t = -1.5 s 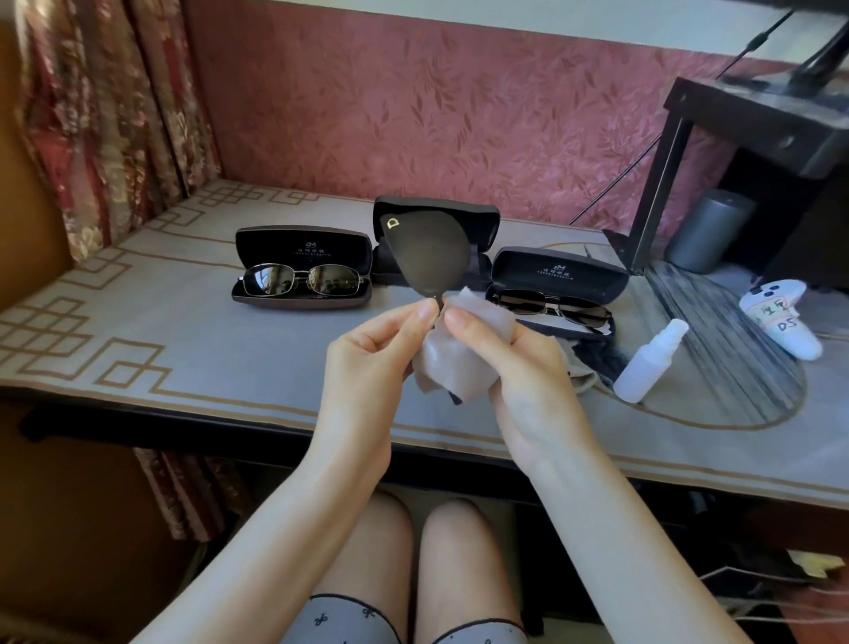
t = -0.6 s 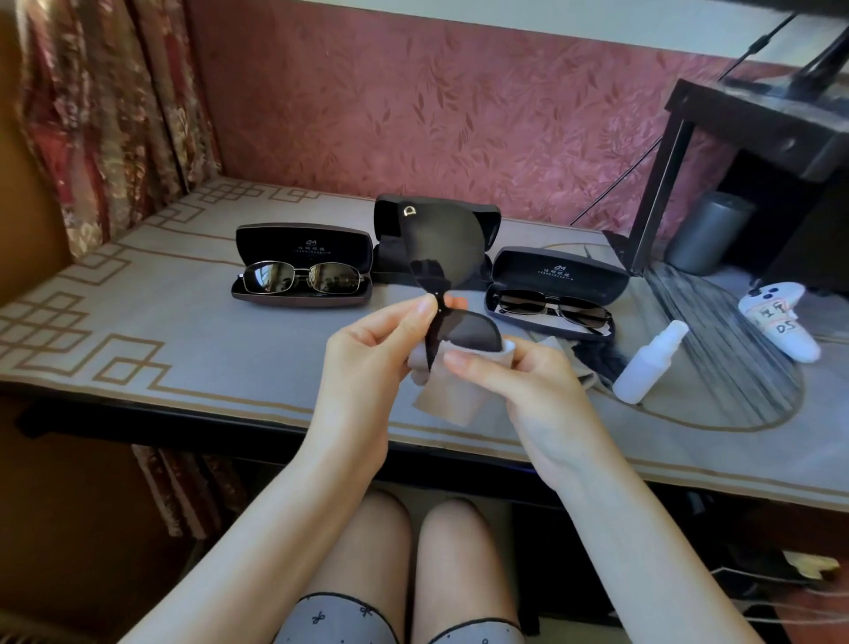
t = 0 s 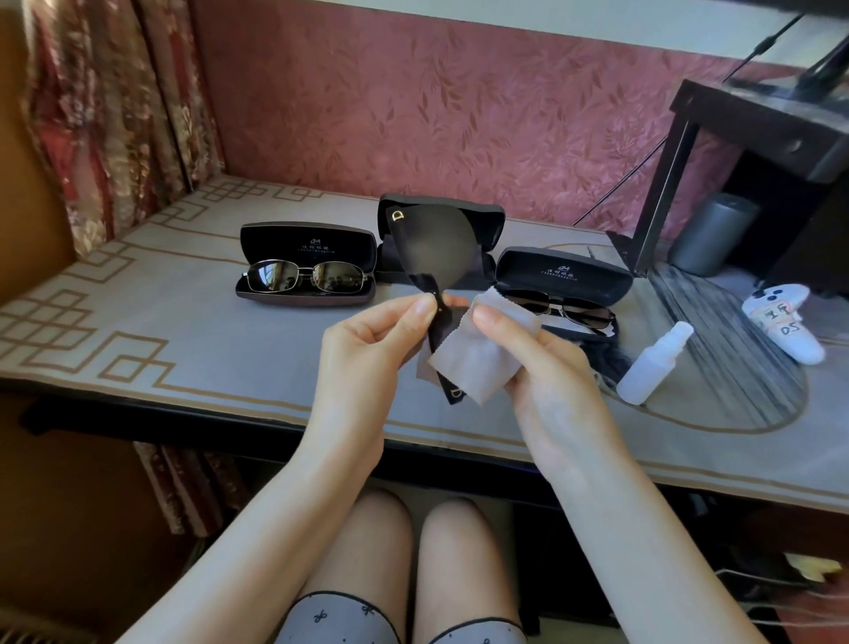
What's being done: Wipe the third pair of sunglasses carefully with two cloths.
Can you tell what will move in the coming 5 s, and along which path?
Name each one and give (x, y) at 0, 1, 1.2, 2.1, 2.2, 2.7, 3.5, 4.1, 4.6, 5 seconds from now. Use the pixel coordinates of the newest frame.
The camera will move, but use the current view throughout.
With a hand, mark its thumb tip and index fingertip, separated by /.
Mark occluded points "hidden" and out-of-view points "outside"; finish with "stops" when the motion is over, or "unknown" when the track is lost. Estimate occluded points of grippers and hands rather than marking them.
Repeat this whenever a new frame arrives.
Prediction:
black sunglasses with gold D logo: (440, 300) (447, 292) (440, 290) (447, 296) (448, 297) (439, 300) (443, 301) (435, 298) (437, 304) (448, 323)
white cleaning cloth: (480, 348) (456, 363) (451, 377) (471, 351) (470, 342) (464, 370) (466, 345) (482, 375) (501, 361) (522, 342)
left hand: (428, 305)/(454, 299) (437, 295)/(464, 295) (426, 296)/(455, 293) (434, 301)/(457, 296) (442, 304)/(455, 297) (429, 306)/(452, 304) (434, 306)/(449, 302) (417, 301)/(444, 300) (424, 306)/(449, 309) (432, 322)/(456, 328)
right hand: (477, 321)/(459, 312) (438, 342)/(450, 348) (422, 364)/(430, 342) (466, 310)/(478, 353) (452, 316)/(451, 331) (428, 373)/(437, 337) (455, 303)/(467, 335) (472, 376)/(457, 346) (492, 352)/(480, 325) (541, 280)/(526, 258)

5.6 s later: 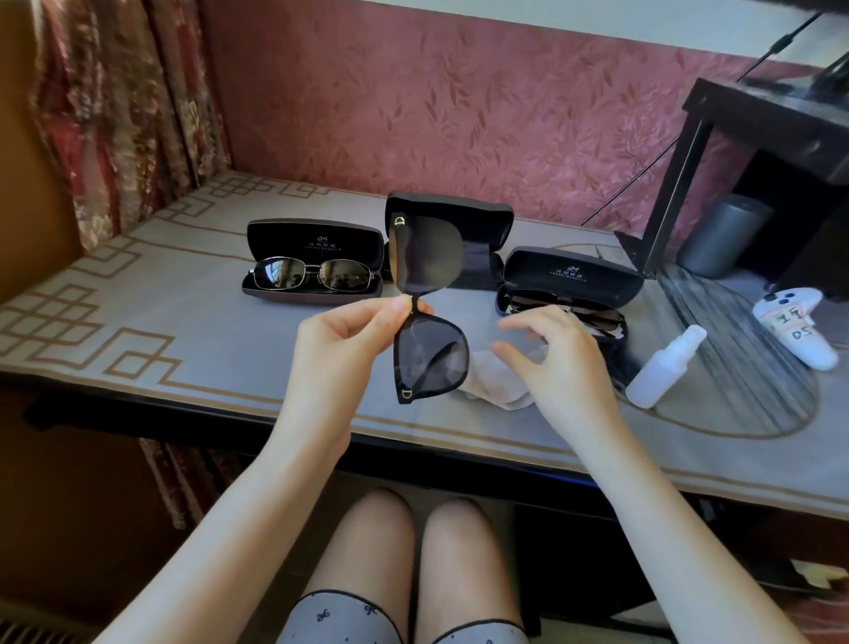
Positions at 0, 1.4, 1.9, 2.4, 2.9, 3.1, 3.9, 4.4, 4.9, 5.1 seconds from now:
black sunglasses with gold D logo: (418, 304) (451, 316) (459, 330) (463, 327) (456, 333) (462, 337) (482, 339) (469, 336) (481, 333) (481, 335)
white cleaning cloth: (499, 376) (483, 272) (478, 283) (478, 278) (481, 284) (486, 290) (502, 291) (495, 291) (510, 288) (512, 293)
left hand: (403, 301)/(424, 305) (441, 310)/(457, 322) (447, 325)/(461, 335) (453, 318)/(461, 320) (456, 323)/(463, 326) (469, 322)/(480, 336) (473, 332)/(483, 342) (465, 320)/(474, 339) (488, 320)/(469, 278) (477, 324)/(475, 302)
right hand: (492, 344)/(495, 326) (520, 237)/(491, 252) (451, 295)/(447, 303) (465, 279)/(503, 323) (467, 316)/(454, 294) (460, 315)/(452, 301) (481, 273)/(475, 287) (459, 294)/(451, 289) (477, 294)/(472, 292) (476, 289)/(466, 299)

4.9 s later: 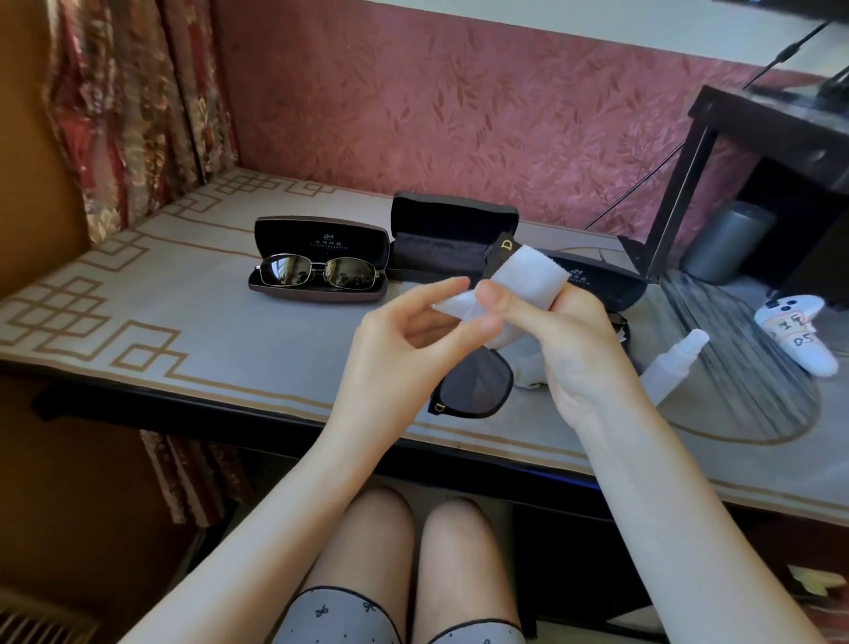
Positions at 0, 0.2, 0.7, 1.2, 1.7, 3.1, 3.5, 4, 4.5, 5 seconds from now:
black sunglasses with gold D logo: (487, 332) (486, 333) (485, 337) (474, 338) (475, 334) (465, 326) (474, 331) (465, 325) (473, 330) (471, 316)
white cleaning cloth: (516, 288) (518, 292) (509, 294) (495, 294) (498, 288) (495, 302) (499, 300) (493, 308) (498, 309) (507, 303)
left hand: (494, 319)/(476, 278) (483, 323)/(481, 301) (483, 328)/(485, 309) (471, 327)/(472, 310) (472, 325)/(470, 306) (466, 314)/(466, 296) (474, 317)/(471, 297) (460, 311)/(462, 293) (465, 317)/(474, 298) (441, 306)/(462, 313)
right hand: (483, 293)/(478, 291) (483, 288)/(472, 298) (494, 260)/(481, 273) (477, 252)/(472, 259) (489, 239)/(472, 265) (523, 245)/(482, 297) (471, 286)/(467, 282) (512, 266)/(471, 303) (476, 290)/(466, 305) (522, 273)/(506, 305)

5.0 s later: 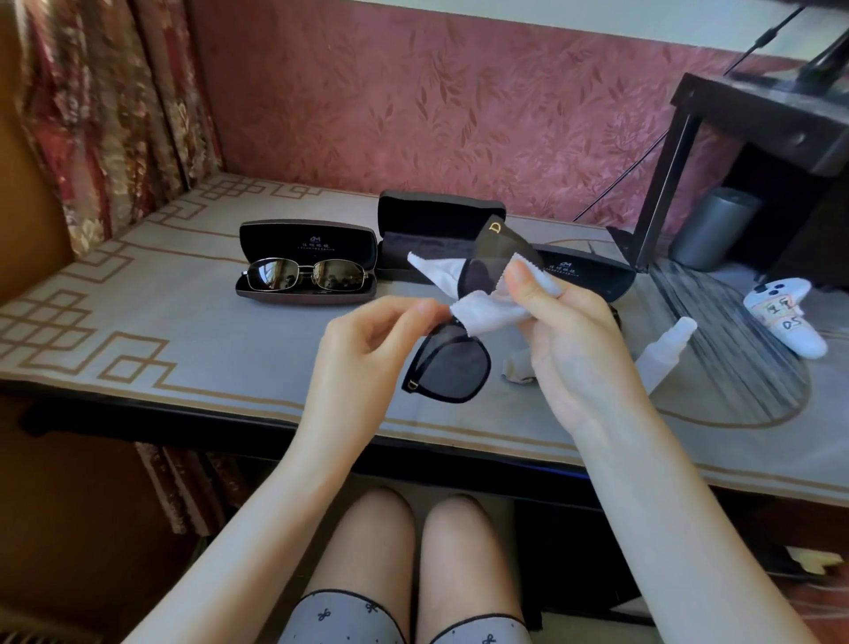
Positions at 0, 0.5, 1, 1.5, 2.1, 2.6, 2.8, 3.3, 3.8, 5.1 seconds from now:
black sunglasses with gold D logo: (458, 313) (461, 327) (461, 333) (465, 339) (463, 335) (466, 338) (466, 333) (452, 327) (456, 322) (462, 333)
white cleaning cloth: (494, 299) (481, 315) (486, 318) (489, 328) (503, 314) (489, 337) (489, 330) (489, 328) (498, 285) (480, 287)
left hand: (428, 305)/(449, 311) (457, 321)/(479, 335) (466, 319)/(493, 335) (465, 338)/(486, 338) (458, 328)/(472, 334) (458, 332)/(478, 330) (460, 327)/(484, 325) (443, 319)/(468, 328) (448, 308)/(474, 331) (458, 321)/(480, 344)
right hand: (507, 269)/(492, 301) (448, 310)/(454, 301) (452, 298)/(461, 308) (452, 313)/(457, 318) (520, 263)/(504, 294) (465, 329)/(475, 321) (467, 323)/(480, 315) (504, 294)/(475, 306) (505, 236)/(482, 293) (476, 228)/(478, 269)

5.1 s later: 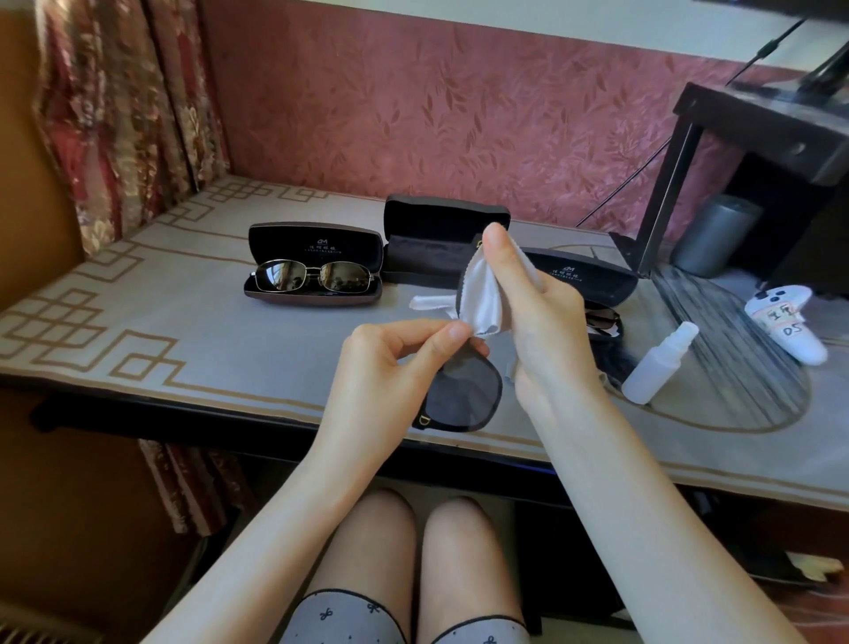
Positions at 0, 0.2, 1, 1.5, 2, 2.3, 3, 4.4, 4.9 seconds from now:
black sunglasses with gold D logo: (468, 335) (465, 331) (472, 336) (467, 330) (464, 314) (463, 319) (458, 317) (395, 286) (410, 295)
white cleaning cloth: (487, 289) (473, 294) (486, 298) (496, 297) (496, 307) (497, 313) (491, 326) (475, 375) (490, 316)
left hand: (466, 322)/(486, 345) (459, 322)/(480, 330) (470, 329)/(484, 328) (459, 323)/(480, 332) (457, 308)/(474, 307) (460, 310)/(484, 318) (449, 309)/(464, 307) (382, 280)/(416, 297) (397, 291)/(428, 305)
right hand: (483, 233)/(484, 272) (453, 246)/(460, 274) (465, 250)/(487, 282) (510, 242)/(511, 304) (518, 259)/(476, 289) (511, 279)/(478, 293) (487, 289)/(482, 315) (471, 336)/(474, 348) (498, 266)/(492, 261)

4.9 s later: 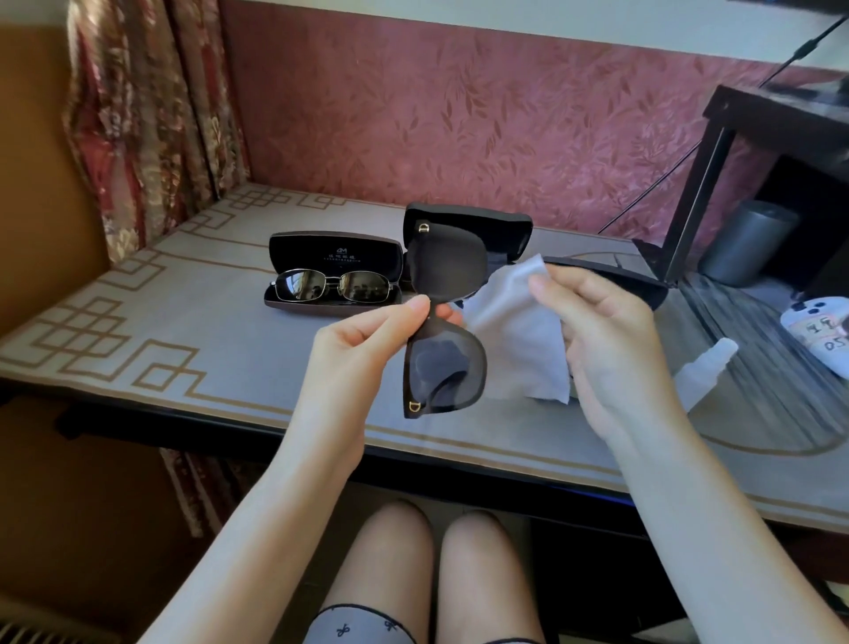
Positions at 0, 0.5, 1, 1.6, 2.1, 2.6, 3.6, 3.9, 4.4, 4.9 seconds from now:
black sunglasses with gold D logo: (435, 309) (439, 319) (463, 329) (471, 333) (473, 336) (466, 329) (481, 302) (475, 292) (481, 302) (489, 313)
white cleaning cloth: (517, 332) (496, 300) (513, 299) (519, 305) (500, 270) (522, 302) (537, 330) (536, 334) (489, 235) (493, 297)
left hand: (422, 306)/(454, 320) (430, 314)/(459, 328) (453, 320)/(475, 347) (460, 324)/(481, 344) (457, 331)/(477, 342) (451, 323)/(475, 337) (504, 397)/(464, 299) (472, 374)/(441, 285) (440, 366)/(448, 276) (446, 374)/(463, 283)
right hand: (527, 280)/(520, 274) (512, 232)/(482, 258) (476, 248)/(494, 226) (474, 243)/(467, 270) (491, 276)/(477, 285) (506, 253)/(477, 259) (525, 294)/(511, 292) (539, 297)/(517, 295) (504, 222)/(482, 230) (500, 313)/(491, 306)

